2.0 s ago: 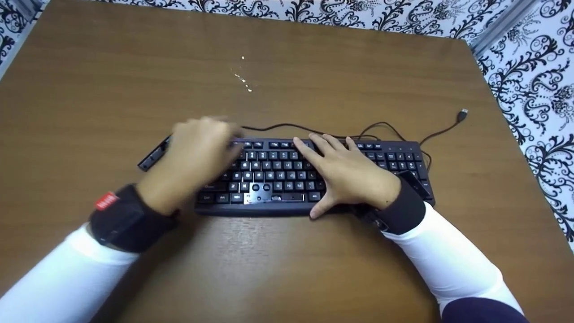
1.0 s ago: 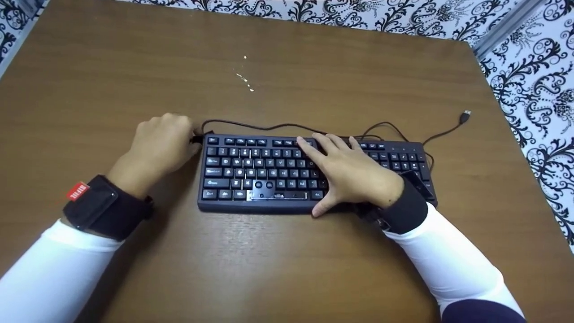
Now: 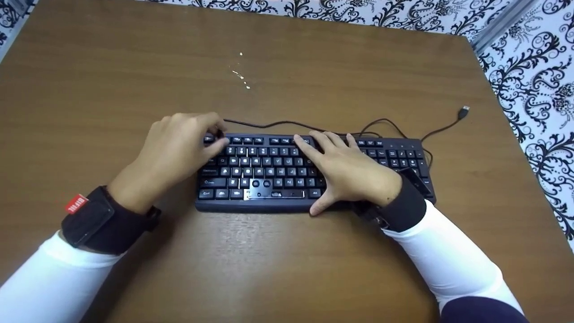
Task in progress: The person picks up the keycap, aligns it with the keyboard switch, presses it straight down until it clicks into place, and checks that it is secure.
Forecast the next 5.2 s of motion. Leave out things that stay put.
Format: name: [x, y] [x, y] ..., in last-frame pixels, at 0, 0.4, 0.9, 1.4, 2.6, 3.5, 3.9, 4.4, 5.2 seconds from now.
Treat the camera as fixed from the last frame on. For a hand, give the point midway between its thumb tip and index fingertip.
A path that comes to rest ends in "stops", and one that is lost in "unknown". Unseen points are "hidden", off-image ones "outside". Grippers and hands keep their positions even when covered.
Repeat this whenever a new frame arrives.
small black letter keycap: [210, 139] [215, 148] [212, 151] [207, 155] hidden hidden hidden hidden [266, 183]
left hand: [226, 138] [229, 151] [225, 156] [216, 160] [267, 183] [257, 182] [261, 182] [270, 185] [271, 188]

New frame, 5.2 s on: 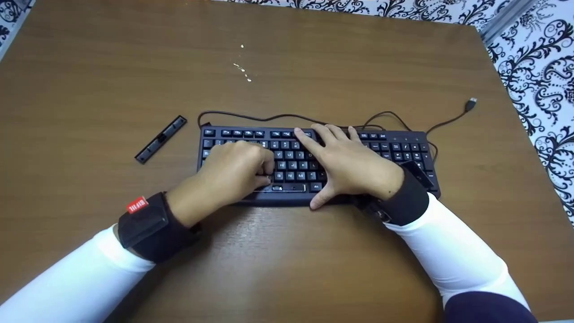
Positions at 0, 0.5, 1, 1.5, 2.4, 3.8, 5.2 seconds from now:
small black letter keycap: [206, 124] [206, 124] [206, 124] [206, 124] [208, 112] [218, 143] [225, 150]
left hand: [272, 182] [244, 143] [209, 123] [207, 124] [208, 116] [236, 150] [240, 153]

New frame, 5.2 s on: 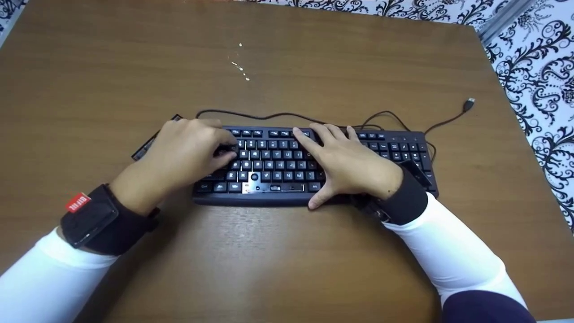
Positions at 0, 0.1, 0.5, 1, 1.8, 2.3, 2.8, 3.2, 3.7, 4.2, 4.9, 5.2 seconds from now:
small black letter keycap: [222, 150] [230, 154] [253, 174] [254, 176] hidden hidden hidden hidden hidden hidden hidden hidden
left hand: [237, 152] [244, 159] [258, 181] [256, 181] [250, 172] [250, 175] [247, 175] [253, 175] [255, 179] stops

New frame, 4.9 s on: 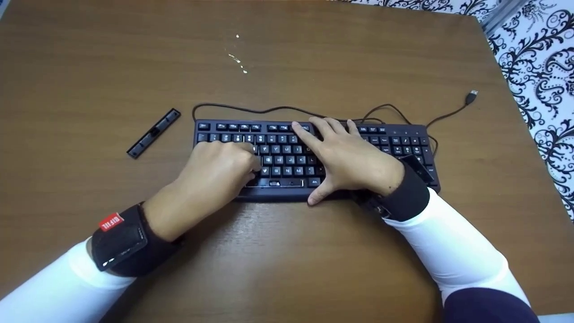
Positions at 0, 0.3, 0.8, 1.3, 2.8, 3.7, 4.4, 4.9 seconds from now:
long black spacebar keycap: [153, 133] [153, 133] [153, 133] [153, 133] [153, 131] [160, 114] [181, 83] [228, 128]
left hand: [255, 175] [257, 175] [256, 178] [256, 174] [163, 131] [160, 112] [179, 84] [221, 134]

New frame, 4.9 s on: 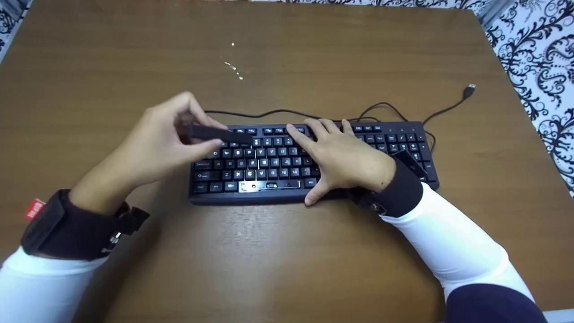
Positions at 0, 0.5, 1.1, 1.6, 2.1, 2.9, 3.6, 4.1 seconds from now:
long black spacebar keycap: [220, 135] [226, 151] [226, 152] [270, 184] stops
left hand: [215, 140] [222, 155] [221, 155] [262, 186] [268, 188] stops

